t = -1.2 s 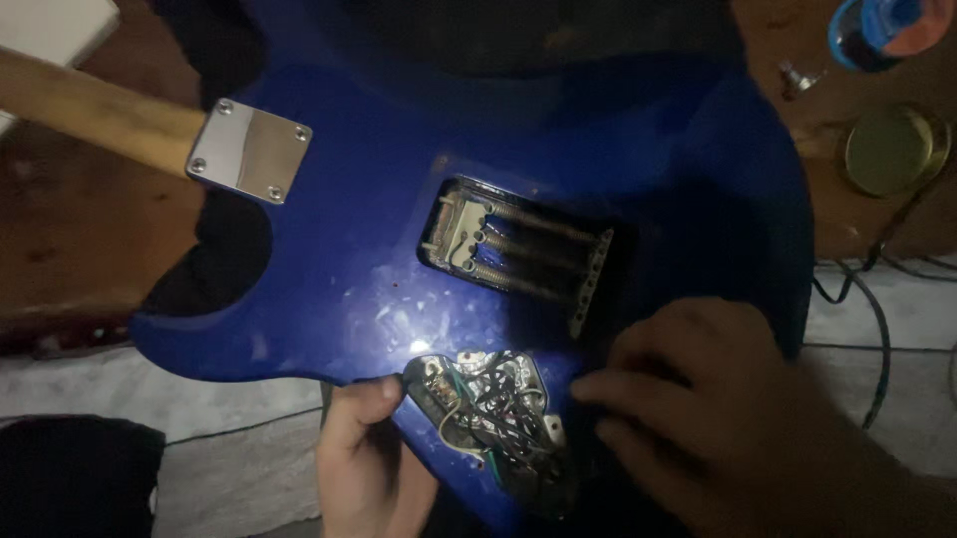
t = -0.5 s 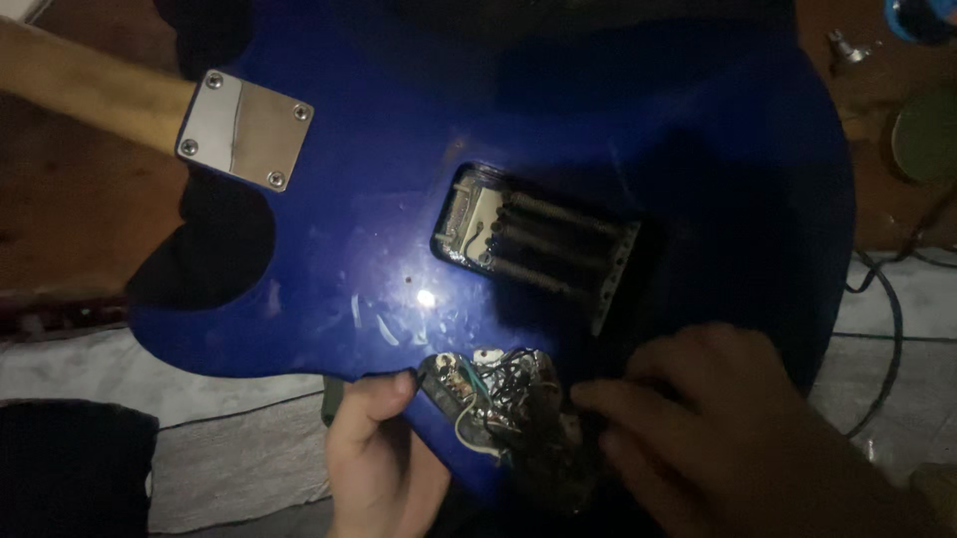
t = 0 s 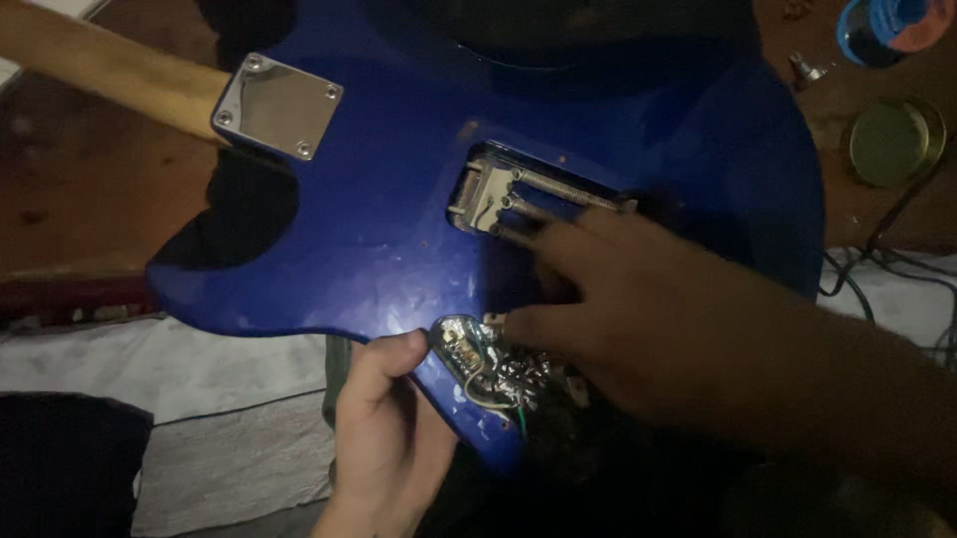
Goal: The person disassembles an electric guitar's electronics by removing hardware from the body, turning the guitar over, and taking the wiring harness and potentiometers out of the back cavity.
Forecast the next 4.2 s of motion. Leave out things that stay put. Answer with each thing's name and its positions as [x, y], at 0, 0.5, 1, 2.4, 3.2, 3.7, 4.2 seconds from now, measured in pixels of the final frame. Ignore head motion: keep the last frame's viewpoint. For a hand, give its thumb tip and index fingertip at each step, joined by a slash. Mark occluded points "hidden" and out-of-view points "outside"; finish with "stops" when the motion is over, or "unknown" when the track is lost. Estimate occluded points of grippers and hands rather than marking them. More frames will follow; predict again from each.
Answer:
blue electric guitar: [481, 205] [478, 209] [470, 216] [470, 211] [497, 224] [479, 240] [511, 230]
left hand: [412, 331]/[446, 320] [404, 338]/[437, 311] [393, 334]/[435, 320] [406, 342]/[427, 286] [472, 369]/[504, 346] [465, 392]/[505, 379] [501, 395]/[519, 420]
right hand: [554, 353]/[490, 330] [556, 359]/[534, 333] [569, 347]/[595, 322] outside/[560, 468] [491, 502]/[595, 414] [533, 488]/[612, 434] [557, 515]/[641, 446]

